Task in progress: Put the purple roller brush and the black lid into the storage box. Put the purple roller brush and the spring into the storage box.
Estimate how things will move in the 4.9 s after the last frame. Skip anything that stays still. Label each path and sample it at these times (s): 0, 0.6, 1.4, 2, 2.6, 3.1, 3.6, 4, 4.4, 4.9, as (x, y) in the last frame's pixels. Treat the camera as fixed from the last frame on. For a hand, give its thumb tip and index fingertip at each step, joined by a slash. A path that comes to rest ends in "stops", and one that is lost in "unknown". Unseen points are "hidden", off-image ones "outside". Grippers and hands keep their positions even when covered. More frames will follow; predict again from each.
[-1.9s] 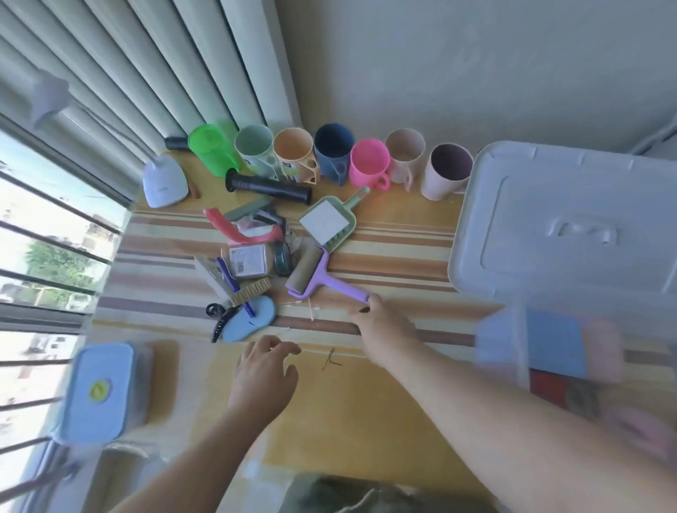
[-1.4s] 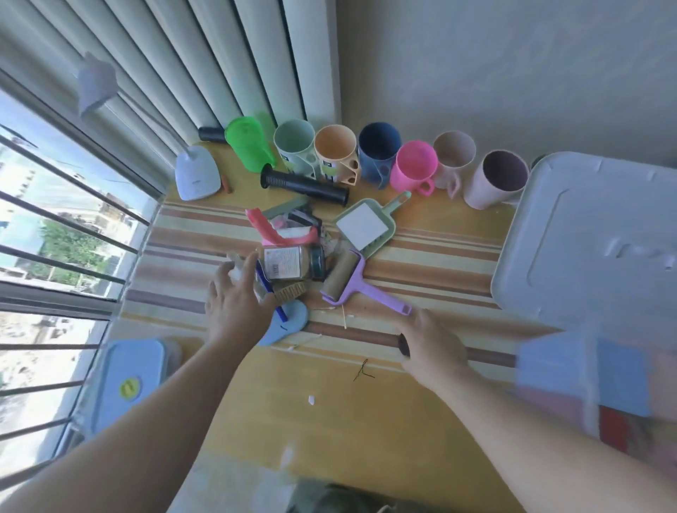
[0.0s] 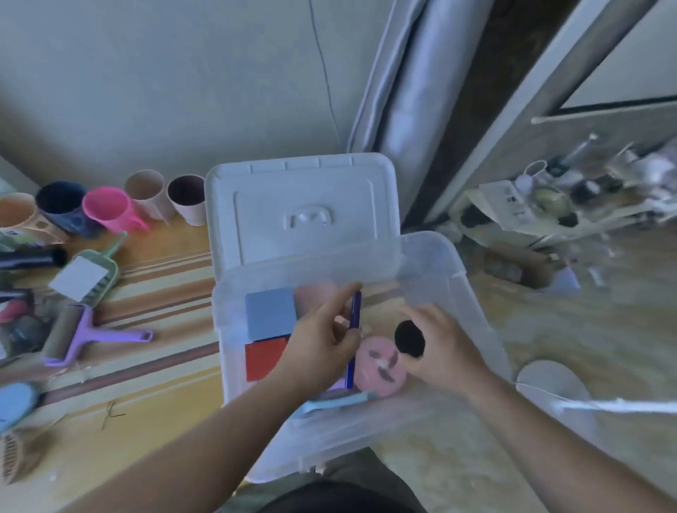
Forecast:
purple lint roller: (85, 334) (85, 334) (85, 334) (85, 334) (85, 334) (85, 334) (100, 336) (101, 314) (347, 262) (393, 309)
round black lid: (409, 338) (379, 357) stops
dark blue pen: (353, 338) (347, 348) (420, 345) (415, 355) (411, 331) stops
beige coil spring: (343, 320) (363, 335) stops
tan hair claw clip: (15, 455) (15, 455) (15, 455) (15, 455) (15, 455) (18, 453) (17, 449) (11, 363) (234, 312) (339, 357)
left hand: (356, 331)/(364, 285) (345, 333)/(346, 307) (379, 353)/(371, 318) (355, 381)/(363, 366) (250, 336)/(244, 299) (16, 476)/(16, 429) (19, 454)/(21, 435) (36, 369)/(19, 340) (250, 326)/(246, 291) (352, 371)/(354, 332)
right hand: (402, 359)/(397, 312) (393, 371)/(397, 354) (425, 339)/(420, 338) (410, 333)/(412, 342) (306, 340)/(298, 300) (113, 349)/(94, 327) (130, 357)/(122, 358) (134, 336)/(124, 318) (354, 313)/(350, 298) (409, 325)/(405, 322)

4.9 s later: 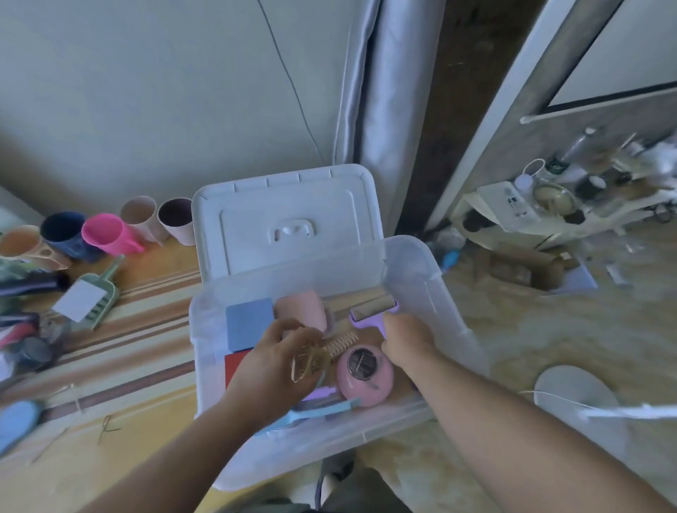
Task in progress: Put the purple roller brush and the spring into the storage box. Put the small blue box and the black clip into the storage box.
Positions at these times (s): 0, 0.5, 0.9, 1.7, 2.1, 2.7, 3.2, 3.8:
tan hair claw clip: (307, 363) (328, 341) (369, 322) (380, 340) (399, 368) hidden hidden hidden
small blue oval box: (15, 424) (15, 424) (15, 424) (15, 424) (15, 424) (15, 424) (15, 424) outside
left hand: (321, 376)/(321, 337) (346, 357)/(330, 317) (329, 351)/(313, 311) (312, 365)/(309, 332) (320, 359)/(320, 327) (261, 344)/(262, 301) (7, 458)/outside outside
right hand: (392, 331)/(389, 328) (338, 343)/(338, 341) (375, 334)/(366, 319) (382, 342)/(390, 334) (403, 370)/(415, 370) (306, 323)/(306, 289) (59, 383)/(56, 358) (36, 447)/(4, 423)

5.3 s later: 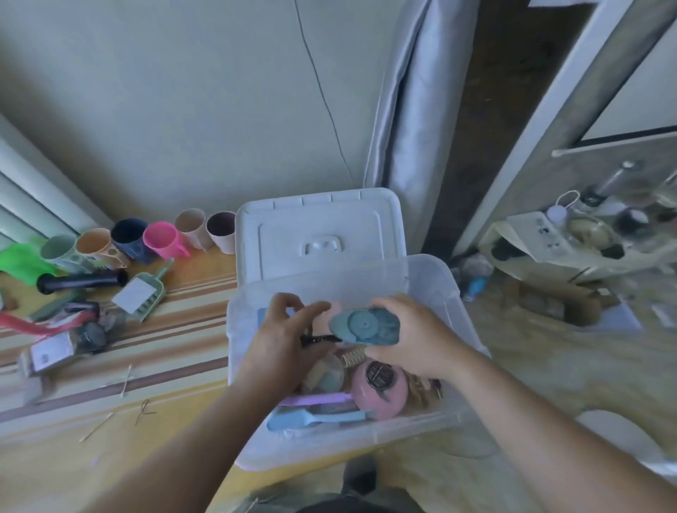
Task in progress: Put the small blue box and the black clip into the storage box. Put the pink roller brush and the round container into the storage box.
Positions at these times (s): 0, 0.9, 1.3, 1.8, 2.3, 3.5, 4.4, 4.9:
small blue oval box: (365, 326) (321, 319) stops
black dotted hair clip: (317, 340) (293, 354) (356, 357) (388, 361) (404, 357) hidden hidden hidden
pink lint roller: (44, 327) (44, 327) (44, 327) (44, 327) (44, 327) (44, 327) (44, 327) (45, 341)
labelled jar with round dark cap: (65, 346) (65, 346) (65, 346) (65, 346) (65, 346) (65, 346) (78, 350) (99, 356)
left hand: (326, 350)/(325, 308) (292, 360)/(299, 345) (362, 373)/(359, 345) (378, 368)/(384, 323) (358, 382)/(368, 364) (42, 379)/(32, 342) (76, 386)/(57, 368) (27, 374)/(16, 355)
right hand: (365, 352)/(364, 312) (323, 347)/(332, 307) (364, 366)/(353, 352) (399, 371)/(389, 352) (427, 359)/(412, 352) (109, 336)/(100, 317) (37, 372)/(57, 342) (80, 376)/(94, 349)

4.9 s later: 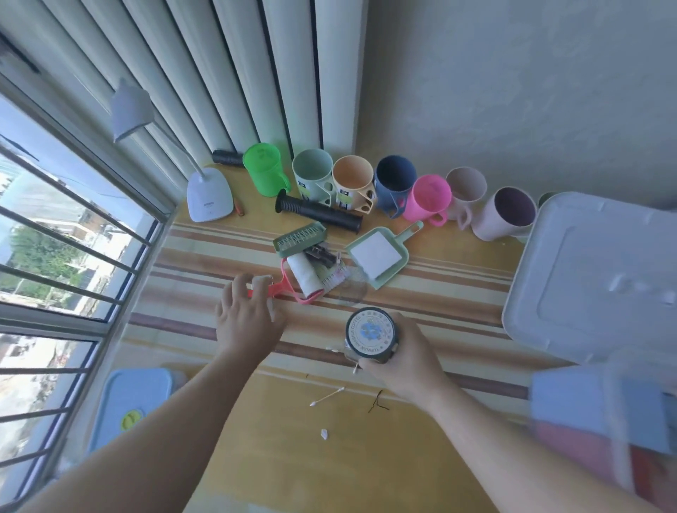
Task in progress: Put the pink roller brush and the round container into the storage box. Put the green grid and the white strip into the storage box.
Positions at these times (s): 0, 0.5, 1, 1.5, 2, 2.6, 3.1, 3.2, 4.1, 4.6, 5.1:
pink lint roller: (294, 280) (321, 307) (656, 352) outside outside outside outside stops
labelled jar with round dark cap: (369, 337) (416, 339) outside outside outside stops
green plastic grid tray: (299, 239) (299, 239) (299, 239) (299, 239) (299, 239) (299, 239) (299, 239) (299, 239) (299, 239) (300, 255) (415, 287)
long translucent white case: (265, 305) (265, 305) (265, 305) (265, 305) (265, 305) (265, 305) (265, 305) (265, 305) (263, 294) (264, 298) (350, 302)
left hand: (278, 314)/(269, 287) (309, 349)/(299, 347) (641, 420)/(622, 400) outside outside outside outside outside (282, 323)/(267, 287) (258, 324)/(253, 279) (336, 346)/(343, 282)
right hand: (359, 360)/(371, 329) (404, 365)/(418, 328) outside outside outside outside outside outside (336, 293)/(333, 261) (310, 266)/(314, 259) (432, 279)/(436, 272)

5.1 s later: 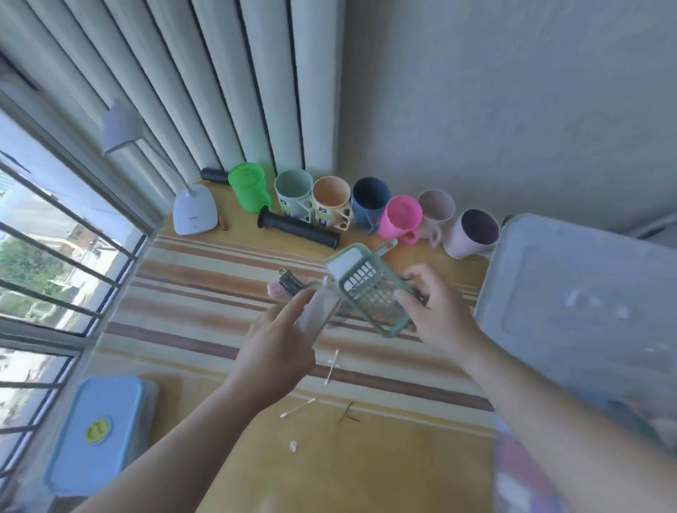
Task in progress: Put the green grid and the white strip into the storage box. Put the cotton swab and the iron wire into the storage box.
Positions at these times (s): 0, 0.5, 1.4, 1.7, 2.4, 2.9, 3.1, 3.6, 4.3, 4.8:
green plastic grid tray: (379, 295) outside outside outside stops
long translucent white case: (319, 309) outside outside outside outside outside outside stops
pair of cotton swabs: (332, 366) (332, 366) (332, 366) (332, 366) (332, 366) (332, 366) (332, 366) (332, 366) (316, 364) (343, 357)
single cotton swab: (297, 408) (297, 408) (297, 408) (297, 408) (297, 408) (297, 408) (297, 408) (301, 409) (307, 409) (326, 413)
left hand: (304, 352)/(313, 290) outside/(669, 426) outside outside outside outside outside (361, 416)/(365, 390) (286, 403)/(286, 402) (297, 383)/(306, 377)
right hand: (397, 289)/(399, 281) outside outside outside outside outside outside (442, 417)/(426, 385) (335, 363)/(331, 357) (354, 365)/(357, 376)

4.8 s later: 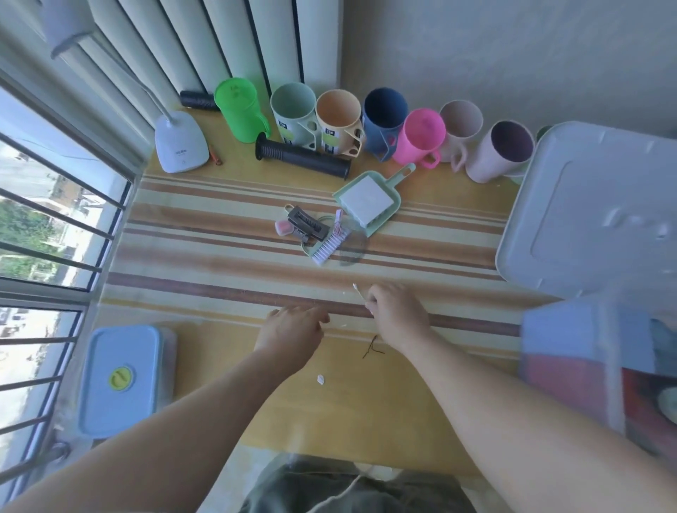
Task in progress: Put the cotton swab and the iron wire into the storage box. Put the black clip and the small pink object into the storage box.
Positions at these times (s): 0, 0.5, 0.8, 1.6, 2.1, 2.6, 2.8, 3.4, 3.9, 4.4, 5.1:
pair of cotton swabs: (361, 293) (358, 295) (351, 304) (451, 323) outside (630, 455) outside hidden hidden hidden hidden
single cotton swab: (347, 348) (368, 351) (367, 355) (384, 348) (507, 375) outside outside hidden hidden hidden hidden
bent dark iron wire: (372, 347) (372, 347) (372, 347) (388, 342) outside hidden hidden hidden hidden hidden hidden
black stapler-like clip: (307, 222) (307, 222) (307, 222) (307, 222) (307, 222) (307, 222) (307, 222) (307, 222) (307, 222) (307, 222) (312, 277)
left hand: (316, 321)/(325, 315) (347, 342)/(349, 344) (353, 343)/(353, 345) (383, 336)/(378, 335) outside outside outside (630, 449)/(626, 441) (656, 404)/(660, 348) (304, 268)/(302, 224) (302, 288)/(307, 264)
right hand: (373, 300)/(377, 310) (365, 307)/(368, 297) (374, 313)/(371, 308) (475, 329)/(477, 339) outside (659, 471)/(641, 448) outside (675, 472)/(664, 452) (670, 429)/(672, 377) (408, 280)/(402, 242) (361, 241)/(336, 214)

